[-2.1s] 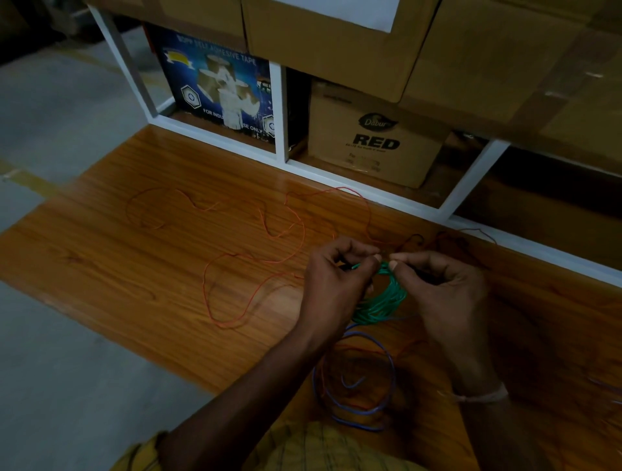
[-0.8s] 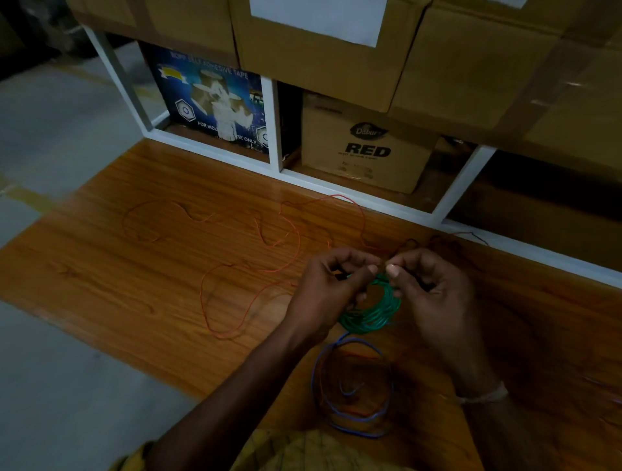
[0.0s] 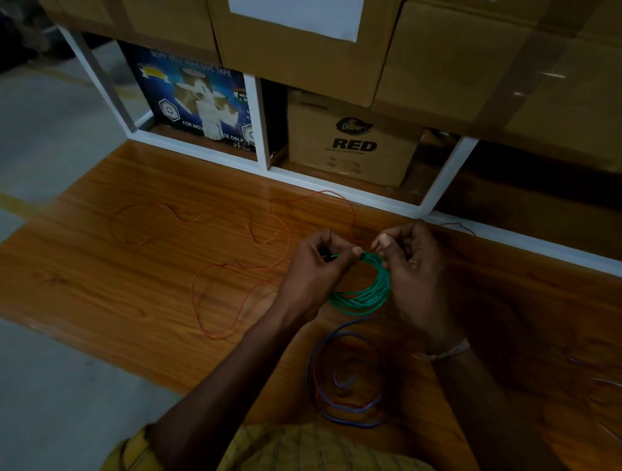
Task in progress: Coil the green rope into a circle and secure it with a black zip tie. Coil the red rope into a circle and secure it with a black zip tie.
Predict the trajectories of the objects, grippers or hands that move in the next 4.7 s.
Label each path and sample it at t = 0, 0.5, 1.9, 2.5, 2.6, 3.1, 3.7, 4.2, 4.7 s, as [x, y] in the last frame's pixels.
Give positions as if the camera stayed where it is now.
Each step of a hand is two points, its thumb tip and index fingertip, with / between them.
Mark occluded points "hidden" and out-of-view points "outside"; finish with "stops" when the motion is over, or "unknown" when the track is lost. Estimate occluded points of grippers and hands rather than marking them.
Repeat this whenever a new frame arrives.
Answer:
green rope coil: [362, 285] [353, 269] [385, 219] stops
red rope: [255, 248] [255, 248] [255, 248] [255, 248] [255, 248] [255, 248] [215, 222] [243, 239] [293, 236]
left hand: [357, 250]/[351, 255] [348, 239]/[343, 247] [363, 201]/[359, 197] [311, 262]/[309, 265] [292, 264]/[291, 266] [214, 250]/[214, 255] [126, 242]/[115, 244] [139, 208]/[152, 220] [231, 213]/[247, 226]
right hand: [384, 237]/[384, 240] [378, 235]/[382, 230] [411, 220]/[413, 219] [343, 255]/[342, 234] [320, 255]/[318, 235] [246, 246]/[241, 236] [192, 230]/[191, 221] [199, 238]/[192, 238] [242, 223]/[255, 222]

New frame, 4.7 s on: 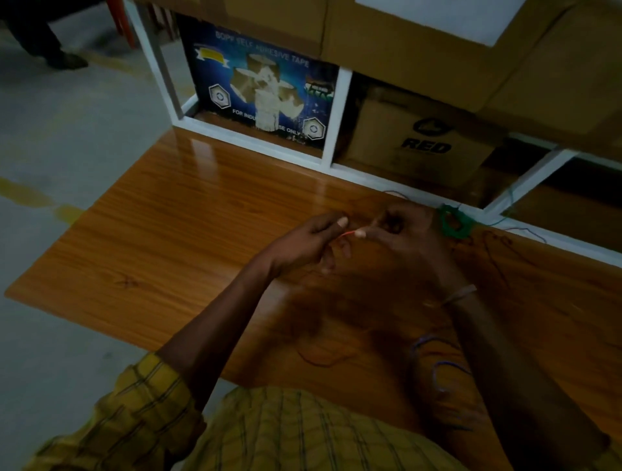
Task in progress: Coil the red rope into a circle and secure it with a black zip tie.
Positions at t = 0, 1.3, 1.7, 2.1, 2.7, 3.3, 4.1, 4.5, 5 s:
red rope: [348, 234] [348, 223] [351, 237] [350, 220] [351, 221] [359, 258] [347, 197] [347, 210] [342, 206]
left hand: [346, 221]/[355, 232] [362, 226]/[364, 219] [370, 242]/[391, 249] [373, 221]/[410, 218] [373, 229]/[377, 221] [389, 262]/[411, 270] [366, 187]/[379, 174] [379, 225]/[380, 204] [369, 225]/[375, 210]
right hand: [358, 232]/[371, 230] [429, 293]/[411, 277] [465, 202]/[445, 218] [392, 248]/[385, 264] [439, 323]/[417, 318] [441, 216]/[434, 222] [357, 286]/[357, 261] [385, 302]/[398, 299] [450, 241]/[439, 245]

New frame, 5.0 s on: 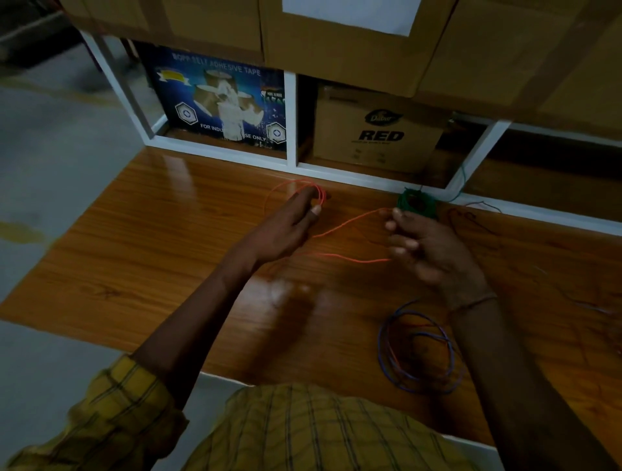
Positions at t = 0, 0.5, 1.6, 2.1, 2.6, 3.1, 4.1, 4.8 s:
red rope: [313, 202] [324, 230] [327, 232] [320, 206] [317, 205] [332, 225] [322, 199] [343, 213]
left hand: [320, 207]/[327, 195] [324, 220]/[356, 228] [329, 218]/[349, 219] [318, 188]/[352, 183] [314, 188]/[327, 180] [335, 214]/[345, 212] [319, 180]/[346, 171] [350, 208]/[356, 198]
right hand: [394, 213]/[383, 217] [379, 192]/[368, 202] [384, 188]/[377, 198] [340, 223]/[333, 244] [314, 260]/[316, 269] [366, 229]/[367, 236] [338, 239]/[329, 242] [396, 223]/[391, 230]

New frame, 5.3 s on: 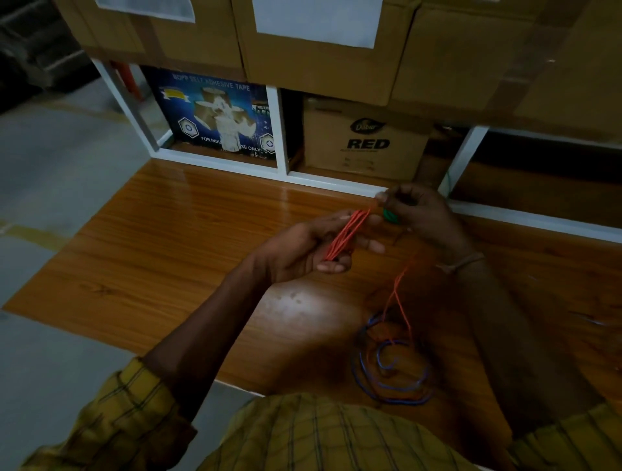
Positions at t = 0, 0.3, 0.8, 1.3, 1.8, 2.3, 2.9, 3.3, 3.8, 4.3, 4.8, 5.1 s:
red rope: [347, 234] [355, 209] [385, 229] [404, 255] [393, 257] [391, 261] [380, 233] [359, 214] [361, 217] [377, 254] [359, 217] [350, 207]
left hand: [347, 217]/[375, 223] [357, 191]/[387, 183] [406, 228]/[398, 213] [413, 244]/[435, 255] [400, 245]/[422, 259] [397, 250]/[428, 268] [383, 211]/[408, 206] [369, 209]/[363, 195] [371, 220]/[369, 207] [384, 238]/[411, 253] [347, 195]/[383, 191] [336, 185]/[353, 180]
right hand: [382, 195]/[379, 203] [365, 258]/[359, 271] [434, 294]/[430, 291] [432, 226]/[422, 226] [444, 219]/[428, 203] [423, 229]/[411, 222] [370, 271]/[366, 269] [384, 287]/[394, 293] [431, 248]/[415, 250] [415, 210]/[413, 224] [416, 232]/[400, 239] [389, 244]/[385, 264]

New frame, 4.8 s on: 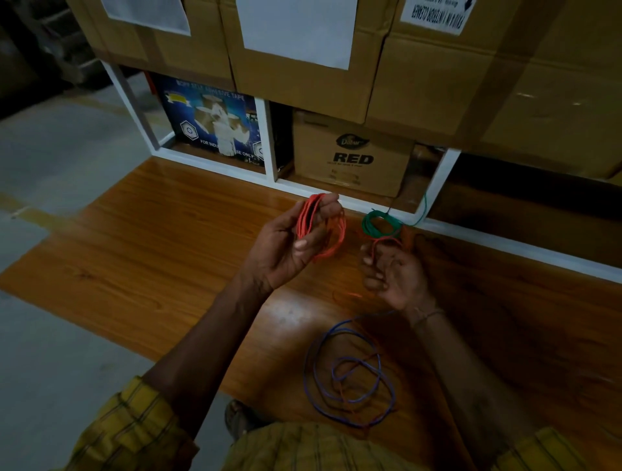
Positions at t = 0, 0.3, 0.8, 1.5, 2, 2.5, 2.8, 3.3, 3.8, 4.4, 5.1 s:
red rope: [320, 225] [312, 216] [310, 224] [327, 270] [309, 221] [296, 212] [303, 220] [314, 222] [306, 237] [323, 235] [309, 217]
left hand: [305, 203]/[340, 203] [299, 193]/[319, 190] [329, 229]/[327, 219] [329, 258]/[342, 273] [289, 200]/[319, 201] [304, 205]/[315, 206] [329, 230]/[324, 225] [335, 229]/[335, 227] [321, 246]/[319, 239] [308, 221]/[343, 222] [333, 222]/[330, 225]
right hand: [377, 245]/[360, 251] [348, 254]/[341, 273] [377, 227]/[369, 244] [382, 220]/[371, 230] [325, 279]/[324, 276] [320, 303]/[328, 298] [352, 302]/[356, 301] [371, 262]/[364, 273] [409, 203]/[390, 210] [353, 246]/[351, 259] [380, 242]/[361, 250]

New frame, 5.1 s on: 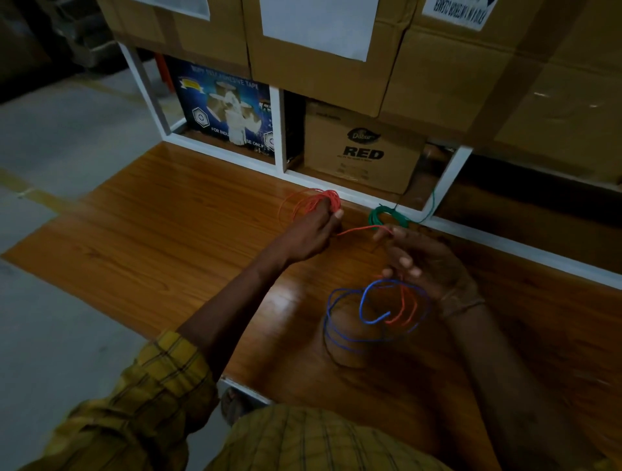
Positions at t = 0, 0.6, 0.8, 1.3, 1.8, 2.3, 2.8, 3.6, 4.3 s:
red rope: [319, 205] [340, 243] [343, 222] [318, 198] [306, 185] [350, 240] [348, 213] [347, 249] [335, 213]
left hand: [342, 212]/[338, 215] [342, 220]/[365, 246] [336, 196]/[370, 211] [302, 173]/[340, 169] [324, 177]/[327, 167] [354, 222]/[364, 241] [337, 187]/[373, 197] [356, 229]/[364, 243] [320, 187]/[353, 200]
right hand: [389, 233]/[369, 239] [385, 222]/[380, 225] [370, 233]/[365, 239] [355, 249]/[358, 255] [353, 242]/[346, 248] [394, 203]/[393, 207] [347, 269]/[348, 284] [416, 244]/[405, 247] [369, 277]/[375, 278]

